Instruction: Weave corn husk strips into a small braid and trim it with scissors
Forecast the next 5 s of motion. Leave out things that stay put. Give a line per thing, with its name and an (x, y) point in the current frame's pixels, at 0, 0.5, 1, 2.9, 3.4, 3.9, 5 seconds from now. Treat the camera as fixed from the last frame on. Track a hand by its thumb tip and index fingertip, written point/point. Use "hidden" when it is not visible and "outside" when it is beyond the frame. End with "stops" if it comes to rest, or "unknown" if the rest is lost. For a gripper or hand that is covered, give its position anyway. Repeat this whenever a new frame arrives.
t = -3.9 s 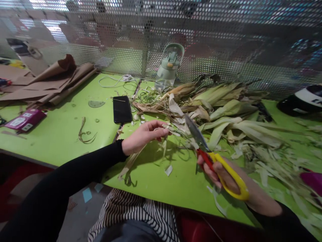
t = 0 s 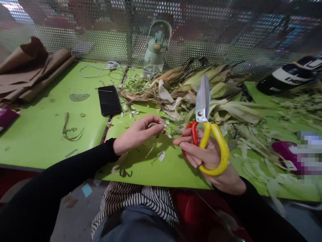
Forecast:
red and yellow scissors: (205, 131) hidden hidden (240, 155) (207, 145) (195, 146) (207, 139)
small corn husk braid: (164, 128) (161, 125) (164, 130) (164, 128) (160, 121) (159, 123) (165, 129)
left hand: (165, 124)/(164, 125) (165, 126)/(161, 125) (167, 132)/(165, 130) (162, 126)/(165, 122) (158, 117)/(159, 114) (160, 117)/(156, 116) (165, 125)/(162, 123)

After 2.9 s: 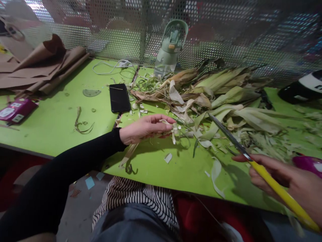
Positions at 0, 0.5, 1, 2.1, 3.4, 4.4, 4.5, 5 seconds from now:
red and yellow scissors: (254, 165) (218, 151) (204, 151) (219, 145) stops
small corn husk braid: (174, 130) (169, 122) (169, 124) (174, 131) (176, 131) (182, 139) (183, 139) (180, 121)
left hand: (172, 127)/(175, 123) (168, 118)/(169, 115) (170, 118)/(166, 117) (175, 126)/(171, 124) (175, 124)/(168, 130) (179, 131)/(168, 140) (179, 130)/(168, 140) (176, 121)/(174, 122)
right hand: (239, 169)/(233, 160) (207, 155)/(205, 153) (196, 148)/(200, 149) (179, 126)/(177, 125) (182, 131)/(185, 137) (184, 132)/(193, 146) (184, 132)/(195, 146) (183, 119)/(183, 129)

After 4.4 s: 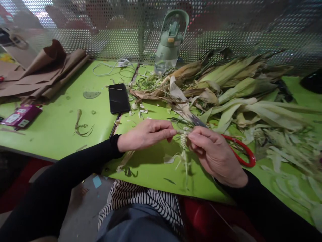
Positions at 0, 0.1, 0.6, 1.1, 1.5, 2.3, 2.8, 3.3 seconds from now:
red and yellow scissors: (225, 143) (225, 143) (225, 143) (225, 143) (225, 143) (245, 139) (227, 148) (207, 159)
small corn husk braid: (184, 140) (184, 139) (181, 120) (175, 120) (172, 120) (170, 121) (172, 119) (175, 118)
left hand: (179, 132)/(169, 142) (179, 130)/(168, 141) (177, 121)/(175, 121) (176, 119)/(173, 123) (170, 119)/(169, 118) (170, 118)/(169, 117) (169, 114)/(163, 110) (172, 119)/(165, 114)
right hand: (185, 132)/(196, 147) (185, 132)/(198, 148) (185, 118)/(185, 128) (175, 124)/(177, 131) (206, 124)/(210, 127) (227, 149)/(231, 145) unknown

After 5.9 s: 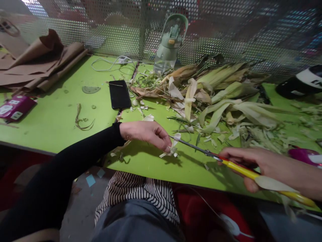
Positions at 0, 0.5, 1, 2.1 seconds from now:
red and yellow scissors: (229, 164) (230, 160) hidden (227, 142)
small corn husk braid: (173, 147) (173, 148) (174, 123) (181, 115)
left hand: (170, 154)/(170, 154) (172, 152)/(172, 151) (175, 121)/(170, 116) (188, 108)/(181, 111)
right hand: (229, 181)/(216, 162) (226, 172)/(219, 162) unknown

